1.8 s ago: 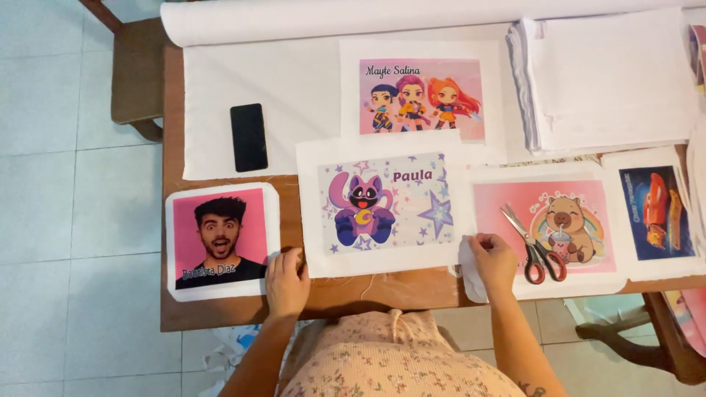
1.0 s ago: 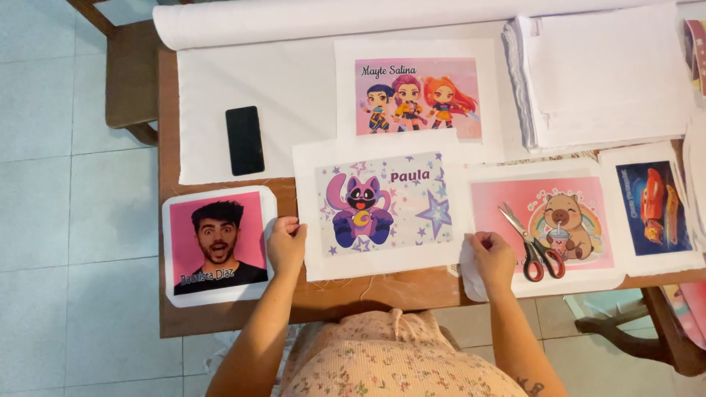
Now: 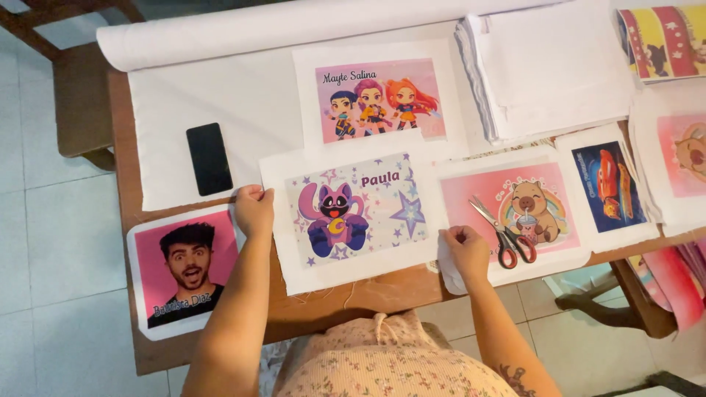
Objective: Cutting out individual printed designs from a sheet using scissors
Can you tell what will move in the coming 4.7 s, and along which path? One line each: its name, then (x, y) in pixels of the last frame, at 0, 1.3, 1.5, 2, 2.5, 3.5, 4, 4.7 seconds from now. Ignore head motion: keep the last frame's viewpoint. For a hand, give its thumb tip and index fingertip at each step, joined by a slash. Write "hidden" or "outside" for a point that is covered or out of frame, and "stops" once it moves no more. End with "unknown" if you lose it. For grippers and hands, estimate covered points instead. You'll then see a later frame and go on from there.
scissors with black and red handles: (504, 234) (504, 234) (501, 232) (500, 230) (508, 233) (306, 336) (298, 329) (295, 330)
left hand: (271, 191)/(260, 190) (288, 262)/(271, 256) (290, 268)/(272, 259) (297, 266)/(287, 264) (294, 267)/(282, 268) (294, 284)/(294, 285) (293, 291)/(293, 292) (292, 292)/(292, 294)
right hand: (443, 233)/(448, 237) (468, 239)/(474, 239) (509, 247)/(523, 244) (504, 253)/(519, 247) (517, 252)/(526, 247) (299, 355)/(315, 375) (285, 347)/(298, 357) (282, 344)/(295, 358)

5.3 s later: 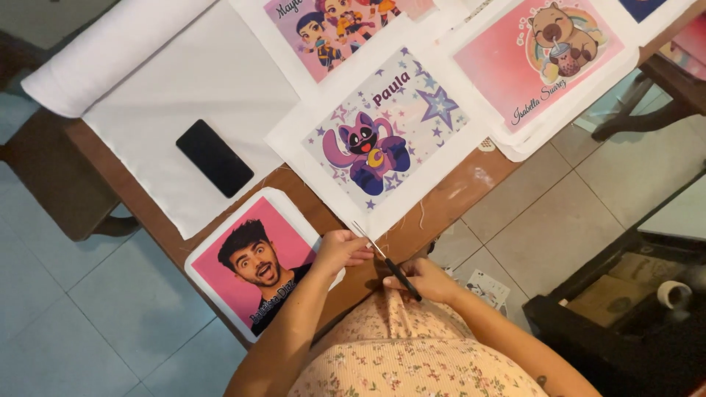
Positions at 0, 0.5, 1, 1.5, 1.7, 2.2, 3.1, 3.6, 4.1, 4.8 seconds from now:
scissors with black and red handles: (389, 264) (385, 257) (382, 252) (376, 248) (374, 247) (368, 242) (356, 230) (351, 226) (346, 221) (335, 210)
left hand: (368, 240)/(368, 243) (366, 241)/(366, 243) (368, 242)/(366, 244) (366, 244)/(366, 244) (367, 245)/(366, 245) (366, 247)/(367, 246) (363, 247)/(362, 250) (355, 253)/(362, 246) stops
right hand: (383, 284)/(404, 290) (379, 280)/(402, 285) (374, 276)/(398, 282) (368, 272)/(391, 277) (366, 269)/(389, 274) (366, 264)/(383, 269) (363, 253)/(369, 262) (356, 249)/(363, 258) (350, 241)/(358, 250) (335, 230)/(351, 242)

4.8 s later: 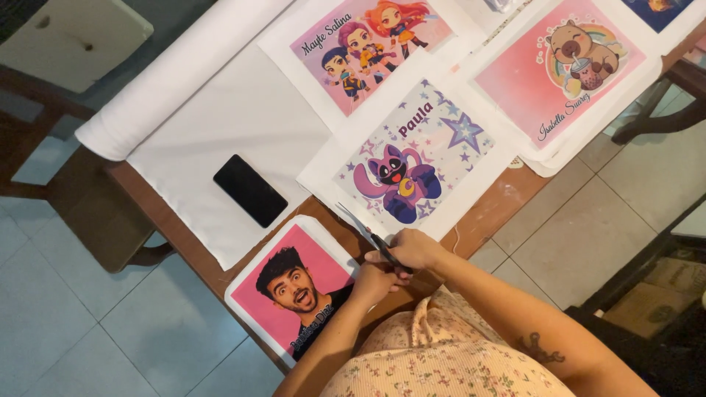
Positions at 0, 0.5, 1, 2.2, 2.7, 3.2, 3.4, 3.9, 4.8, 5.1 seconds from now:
scissors with black and red handles: (374, 238) (368, 234) (362, 229) (343, 217) (335, 212) (327, 207) (326, 204) (320, 200) (495, 164) (546, 177)
thin white fabric strip: hidden hidden hidden (373, 247) (362, 241) (357, 238) (357, 237) (353, 233) (256, 325) (255, 376)
left hand: (398, 277)/(403, 268) (403, 275)/(403, 273) (405, 273)/(398, 269) (406, 274)/(407, 269) (406, 274)/(406, 271) (409, 274)/(408, 271) (409, 274)/(408, 272) (408, 273)/(406, 273) outside/(251, 388) (256, 362)/(236, 360)
right hand: (375, 258)/(389, 268) (365, 249)/(382, 260) (362, 245)/(375, 253) (342, 235)/(360, 246) (335, 229)/(353, 242) (324, 225)/(349, 234) (323, 221)/(345, 231) (320, 217)/(337, 228) (477, 181)/(481, 194) (523, 197)/(529, 208)

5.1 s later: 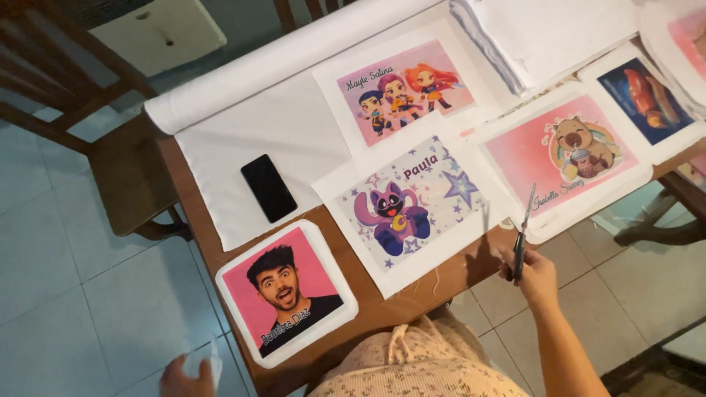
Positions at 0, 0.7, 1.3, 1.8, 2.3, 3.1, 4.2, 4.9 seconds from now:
Paula purple cat printed fabric: (408, 203) (405, 207) (407, 228) (407, 228) (405, 225) (409, 212) (427, 205) (456, 238)
scissors with black and red handles: (522, 236) (534, 222) (451, 255) (440, 155) (461, 182) (525, 169) hidden (540, 178)
left hand: (219, 345)/(202, 338) (362, 237)/(344, 243) (353, 234)/(341, 237) (349, 230)/(341, 233) (344, 202)/(338, 202) (334, 201)/(325, 197) (401, 266)/(393, 267) (373, 254)/(367, 254)
right hand: (498, 248)/(503, 261) (527, 239)/(529, 233) (467, 272)/(465, 249) (461, 169)/(455, 151) (478, 205)/(480, 192) (530, 198)/(545, 181) (439, 138)/(437, 137) (521, 144)/(522, 145)

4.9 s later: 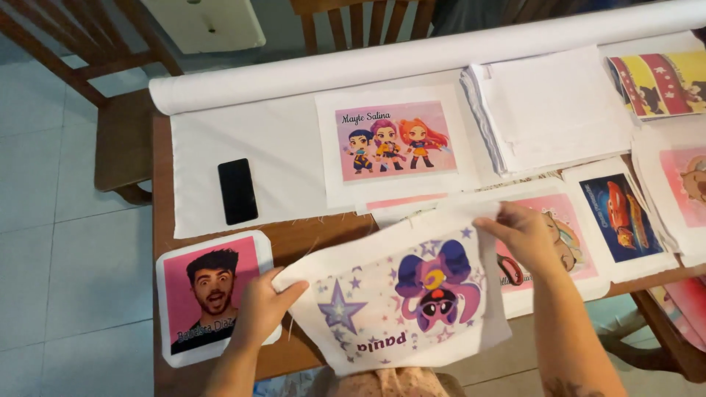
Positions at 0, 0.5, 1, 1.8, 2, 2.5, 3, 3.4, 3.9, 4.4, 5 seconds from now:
Paula purple cat printed fabric: (397, 292) (373, 253) (376, 245) (376, 245) (375, 244) (374, 247) (375, 244) stops
scissors with black and red handles: (507, 265) (507, 265) (507, 265) (486, 252) (486, 254) (481, 277) (373, 386) (361, 376) (361, 374) (361, 375) (357, 368)
left hand: (305, 284)/(302, 282) (306, 237)/(295, 235) (313, 262)/(303, 268) (340, 318)/(326, 321) (342, 318)/(329, 319) (345, 329)/(334, 329) (343, 336)/(343, 336) (344, 338)/(341, 338) (345, 338)/(342, 338) stops
right hand: (478, 222)/(479, 223) (416, 180)/(420, 177) (483, 221)/(491, 214) (497, 273)/(514, 266) (491, 281)/(509, 268) (482, 305)/(498, 304) outside outside outside outside (346, 393)/outside

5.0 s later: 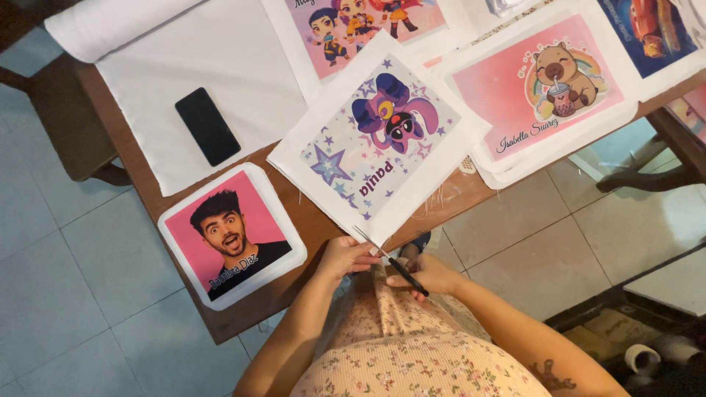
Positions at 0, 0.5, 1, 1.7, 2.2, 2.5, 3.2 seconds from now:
scissors with black and red handles: (392, 261) (390, 260) (386, 257) (376, 247) (370, 243) (370, 244) (364, 238)
left hand: (373, 244)/(371, 247) (376, 248)/(373, 249) (375, 252)/(374, 251) (375, 254)/(376, 251) (372, 252)/(374, 250) (373, 253)/(375, 251) (340, 227)/(344, 228)
right hand: (388, 286)/(407, 289) (384, 285)/(402, 286) (381, 281)/(400, 283) (371, 272)/(392, 275) (370, 268)/(382, 273) (375, 266)/(382, 274) (358, 259)/(372, 262)

